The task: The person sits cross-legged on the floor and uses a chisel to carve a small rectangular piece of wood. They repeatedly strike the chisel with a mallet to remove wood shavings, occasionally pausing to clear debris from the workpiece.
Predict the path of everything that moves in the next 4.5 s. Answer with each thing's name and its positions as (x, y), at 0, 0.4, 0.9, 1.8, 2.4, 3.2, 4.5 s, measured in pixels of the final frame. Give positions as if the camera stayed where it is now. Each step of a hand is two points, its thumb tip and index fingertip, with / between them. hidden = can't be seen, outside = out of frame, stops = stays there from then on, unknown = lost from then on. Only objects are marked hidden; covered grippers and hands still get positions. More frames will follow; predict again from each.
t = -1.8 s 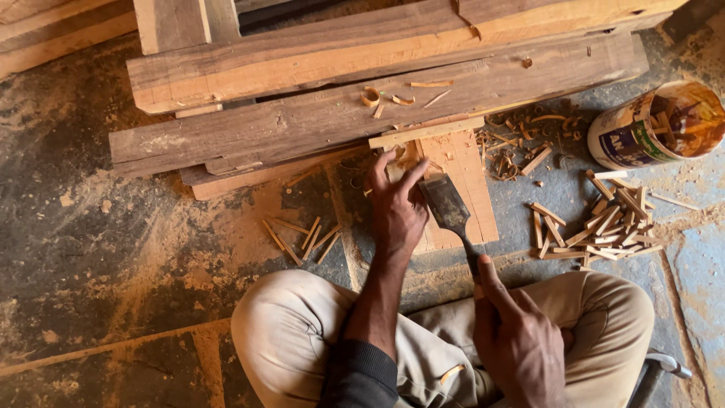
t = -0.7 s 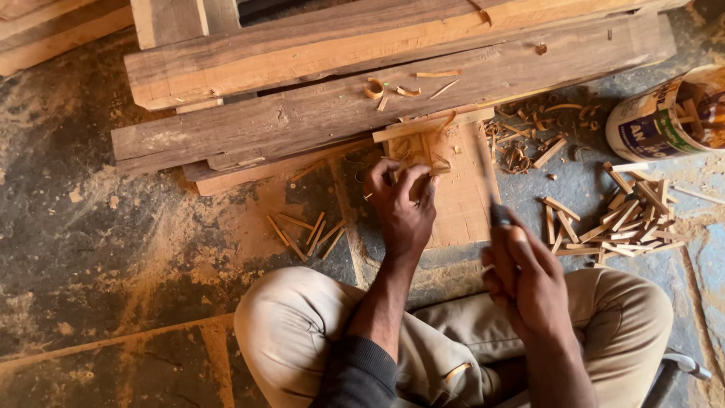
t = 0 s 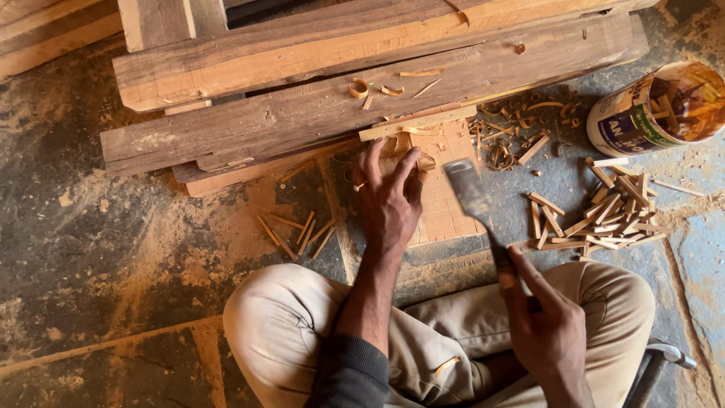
wide chisel: (492, 238) (470, 237) (462, 233) (458, 201) (467, 219) (481, 199) (473, 235)
small wooden peg: (415, 164) (401, 156) (406, 162) (407, 172) (406, 173) (418, 170) (411, 166)
left hand: (425, 175)/(416, 152) (413, 189)/(414, 148) (413, 181)/(424, 165) (424, 177)/(400, 153) (422, 170)/(405, 153) (422, 173)/(413, 165) (417, 183)/(407, 153)
right hand: (506, 280)/(517, 248) (484, 278)/(490, 246) (469, 274)/(476, 241) (468, 227)/(469, 207) (477, 250)/(481, 226) (497, 234)/(492, 210) (485, 276)/(490, 242)

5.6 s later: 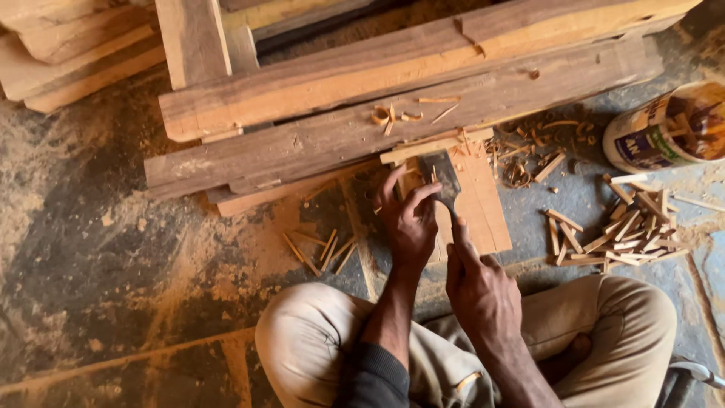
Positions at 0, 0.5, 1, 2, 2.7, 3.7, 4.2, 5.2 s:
wide chisel: (454, 215) (466, 244) (456, 216) (508, 237) (461, 233) (457, 238) (467, 230) (442, 228)
small wooden peg: (415, 181) (423, 181) (416, 181) (430, 179) (326, 271) stops
small wooden peg: (564, 219) (564, 219) (564, 219) (564, 219) (564, 219) hidden hidden (361, 142)
left hand: (432, 199)/(436, 188) (433, 197)/(438, 194) (433, 198)/(435, 189) (427, 186)/(426, 174) (477, 268)/(474, 262) (615, 216)/(627, 208) (410, 181)/(408, 173) (347, 165)/(336, 159)
right hand: (450, 250)/(461, 213) (462, 281)/(475, 244) (454, 248)/(464, 217) (515, 271)/(520, 246) (467, 266)/(475, 243) (463, 270)/(471, 245) (477, 264)/(476, 238) (455, 272)/(466, 241)

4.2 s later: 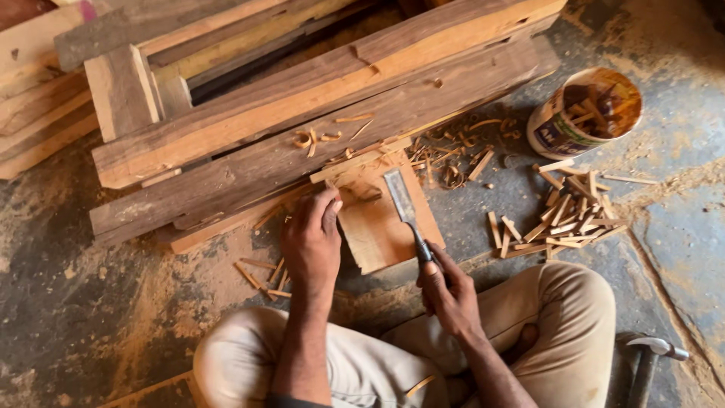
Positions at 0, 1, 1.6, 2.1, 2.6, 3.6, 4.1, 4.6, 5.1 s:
wide chisel: (417, 236) (383, 236) (467, 226) (481, 200) (469, 202) (461, 203) (460, 206) (458, 208) (450, 224)
small wooden peg: hidden (285, 166) (313, 168) (373, 195) stops
left hand: (339, 196)/(334, 189) (279, 189)/(268, 185) (307, 182)/(299, 180) (360, 200)/(357, 197) (373, 199)/(360, 196) (374, 201)/(386, 189) (383, 204)/(376, 178) (377, 202)/(378, 183) (387, 207)/(379, 185)
right hand: (428, 267)/(428, 242) (402, 277)/(405, 245) (461, 241)/(466, 216) (476, 240)/(499, 213) (469, 242)/(489, 214) (461, 242)/(481, 215) (461, 246)/(480, 218) (460, 246)/(478, 217) (464, 267)/(474, 235)

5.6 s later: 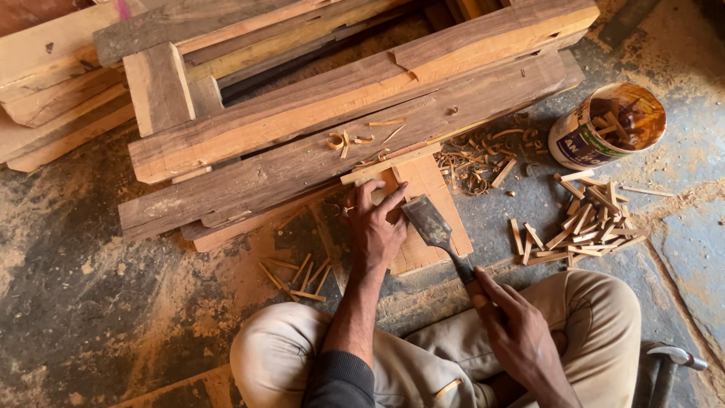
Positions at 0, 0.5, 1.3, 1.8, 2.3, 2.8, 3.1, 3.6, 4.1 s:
wide chisel: (455, 260) (460, 258) (448, 269) (429, 227) (469, 255) (446, 261) (439, 252) (438, 244) (433, 228)
left hand: (408, 216)/(403, 188) (406, 222)/(406, 190) (404, 220)/(404, 223) (411, 209)/(391, 193) (413, 204)/(391, 184) (408, 209)/(411, 206) (411, 223)/(414, 217) (410, 208)/(404, 198) (413, 214)/(396, 197)
right hand: (475, 299)/(477, 268) (480, 297)/(477, 264) (457, 307)/(464, 277) (442, 258)/(447, 231) (481, 291)/(488, 263) (452, 301)/(459, 268) (444, 294)/(451, 262) (440, 279)/(445, 249) (437, 260)/(447, 232)

